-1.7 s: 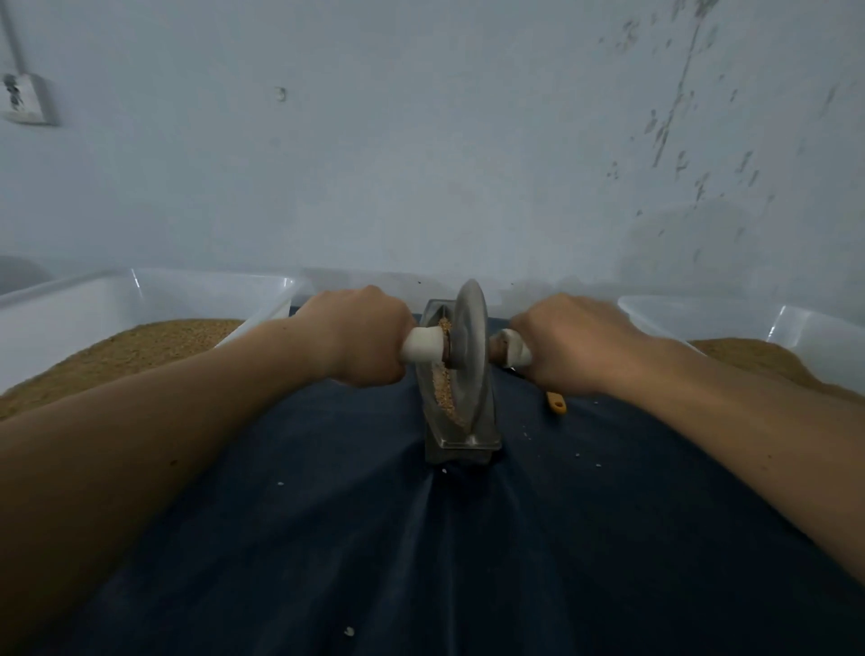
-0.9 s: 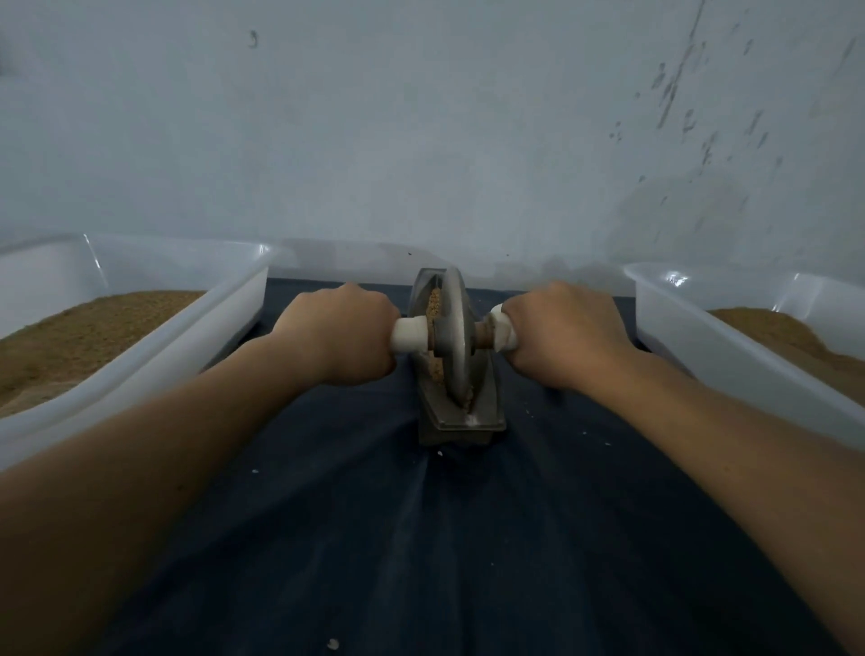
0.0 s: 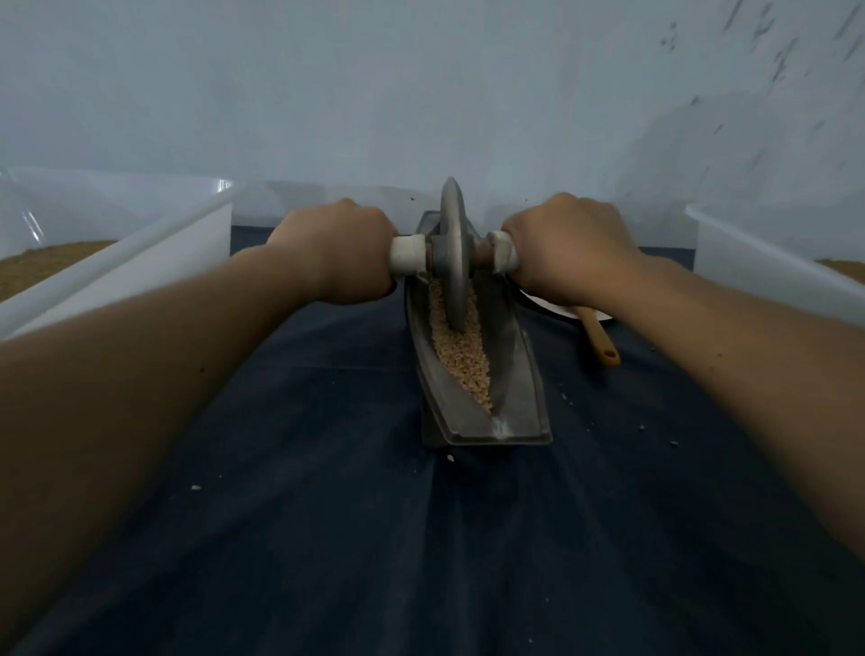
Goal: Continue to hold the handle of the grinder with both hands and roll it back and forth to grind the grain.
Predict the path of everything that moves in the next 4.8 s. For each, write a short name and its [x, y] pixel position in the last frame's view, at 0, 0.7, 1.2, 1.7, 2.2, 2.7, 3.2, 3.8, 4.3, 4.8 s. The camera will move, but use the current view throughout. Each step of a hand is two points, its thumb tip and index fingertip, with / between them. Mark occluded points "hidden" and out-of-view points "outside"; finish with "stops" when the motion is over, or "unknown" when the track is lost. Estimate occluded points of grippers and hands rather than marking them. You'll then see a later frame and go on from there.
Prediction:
metal grinding wheel with wrapped handles: [454, 253] [455, 236] [466, 279] [469, 299] [452, 259] [449, 262] [472, 282] [457, 255] [467, 291] [463, 266]
left hand: [392, 276]/[386, 265] [385, 254]/[385, 243] [382, 286]/[382, 278] [373, 311]/[374, 303] [386, 278]/[383, 267] [381, 280]/[379, 271] [384, 287]/[382, 271] [381, 268]/[380, 260] [371, 307]/[371, 298] [383, 276]/[383, 263]
right hand: [514, 257]/[528, 259] [517, 244]/[531, 249] [535, 290]/[543, 288] [578, 307]/[565, 309] [516, 269]/[533, 266] [519, 266]/[520, 256] [541, 292]/[557, 302] [529, 261]/[531, 257] [562, 293]/[560, 288] [522, 277]/[533, 273]

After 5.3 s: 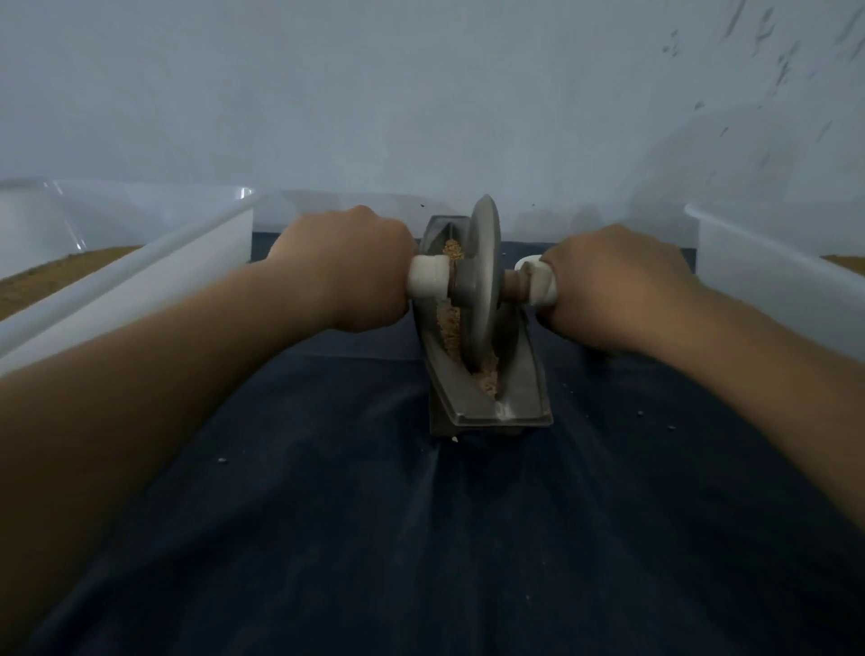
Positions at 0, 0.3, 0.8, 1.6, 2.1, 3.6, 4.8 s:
metal grinding wheel with wrapped handles: [482, 281] [471, 255] [486, 286] [484, 289] [485, 286] [475, 284] [491, 298]
left hand: [392, 290]/[390, 279] [394, 258]/[395, 251] [392, 285]/[385, 277] [387, 287]/[381, 283] [388, 279]/[388, 279] [390, 285]/[396, 277] [393, 298]/[387, 288]
right hand: [551, 303]/[565, 302] [524, 273]/[536, 272] [557, 300]/[574, 305] [554, 299]/[575, 306] [555, 301]/[568, 307] [538, 288]/[560, 289] [562, 313]/[586, 309]

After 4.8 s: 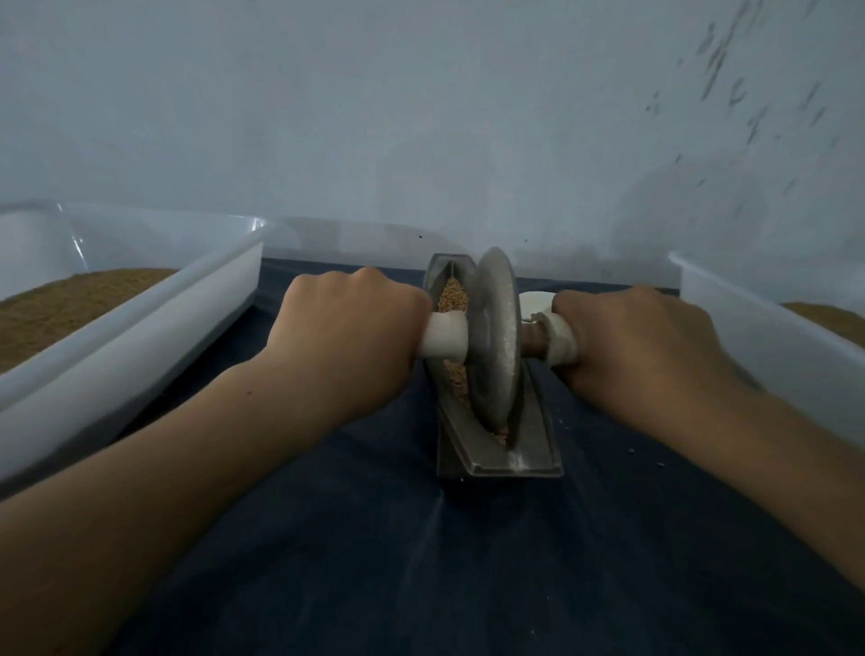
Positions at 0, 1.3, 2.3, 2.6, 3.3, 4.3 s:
metal grinding wheel with wrapped handles: [495, 337] [498, 335] [482, 335] [486, 328] [464, 301] [469, 284]
left hand: [401, 333]/[397, 324] [397, 330]/[395, 327] [396, 338]/[401, 328] [391, 319]/[400, 316] [393, 297]/[396, 293] [402, 285]/[402, 277]
right hand: [560, 352]/[583, 351] [589, 337]/[600, 332] [559, 340]/[569, 332] [558, 331]/[559, 332] [539, 298]/[538, 293] [542, 292]/[538, 287]

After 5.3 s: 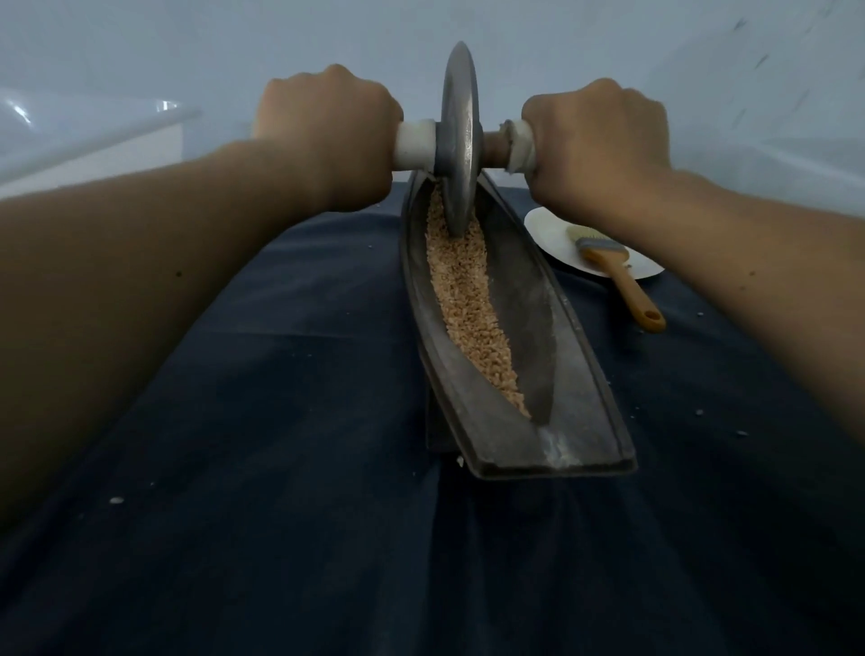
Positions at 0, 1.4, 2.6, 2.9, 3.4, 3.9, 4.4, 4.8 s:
metal grinding wheel with wrapped handles: [459, 143] [488, 248] [452, 196] [468, 233] [470, 212] [459, 179] [493, 256] [481, 231]
left hand: [364, 155]/[366, 146] [355, 247]/[368, 243] [365, 207]/[366, 204] [357, 241]/[359, 243] [369, 216]/[369, 208] [381, 192]/[374, 179] [360, 277]/[362, 268] [380, 236]/[377, 218]
right hand: [558, 156]/[549, 149] [623, 263]/[593, 246] [537, 199]/[547, 186] [569, 233]/[575, 225] [553, 226]/[565, 222] [550, 188]/[549, 183] [627, 269]/[624, 260] [564, 249]/[578, 254]

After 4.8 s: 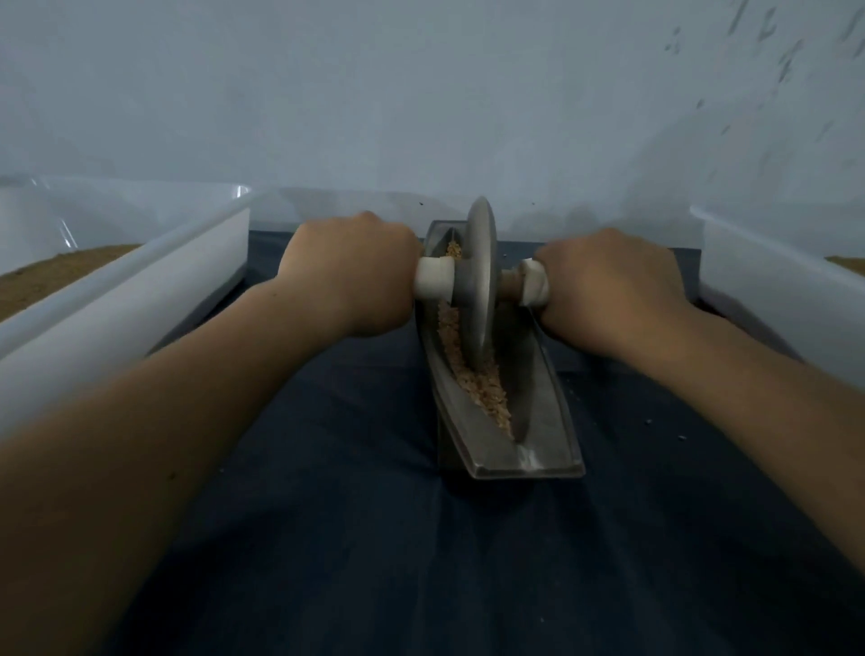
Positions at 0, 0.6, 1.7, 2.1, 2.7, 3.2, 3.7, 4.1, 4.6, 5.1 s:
metal grinding wheel with wrapped handles: [478, 281] [468, 262] [466, 227] [474, 269] [468, 275] [468, 253] [499, 308] [463, 259] [477, 310] [471, 285]
left hand: [400, 285]/[399, 272] [397, 273]/[397, 265] [389, 232]/[393, 225] [399, 270]/[403, 260] [404, 295]/[398, 283] [398, 261]/[395, 251] [399, 298]/[404, 289] [393, 270]/[395, 263] [372, 338]/[370, 324] [379, 300]/[382, 291]
right hand: [544, 294]/[554, 299] [531, 272]/[543, 274] [536, 239]/[539, 239] [533, 279]/[543, 278] [535, 278]/[551, 277] [532, 263]/[538, 259] [587, 324]/[595, 321] [530, 259]/[533, 254] [583, 310]/[584, 296] [546, 287]/[553, 286]

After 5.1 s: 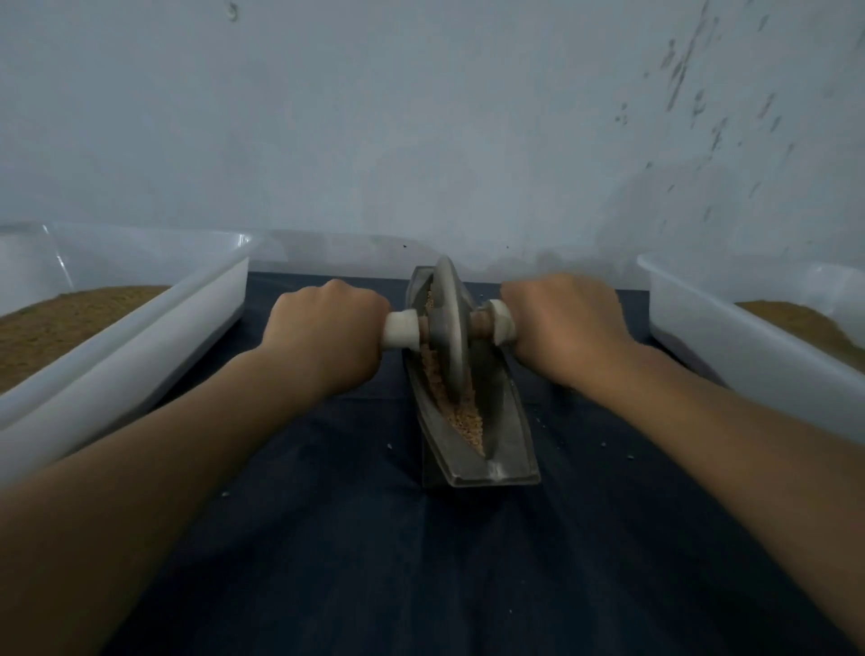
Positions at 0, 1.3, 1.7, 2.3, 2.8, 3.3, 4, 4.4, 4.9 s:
metal grinding wheel with wrapped handles: [450, 326] [443, 299] [479, 347] [462, 336] [446, 300] [482, 348] [480, 351] [454, 305] [459, 340]
left hand: [368, 339]/[371, 331] [376, 304]/[377, 299] [374, 338]/[376, 332] [379, 335]/[384, 327] [380, 301]/[382, 295] [377, 348]/[377, 336] [372, 344]/[374, 335] [385, 295]/[387, 289] [373, 337]/[370, 334]
right hand: [515, 327]/[521, 327] [505, 306]/[509, 306] [551, 367]/[561, 357] [527, 339]/[531, 335] [497, 304]/[504, 300] [565, 369]/[568, 349] [557, 376]/[573, 360] [494, 313]/[514, 317] [541, 351]/[551, 344]

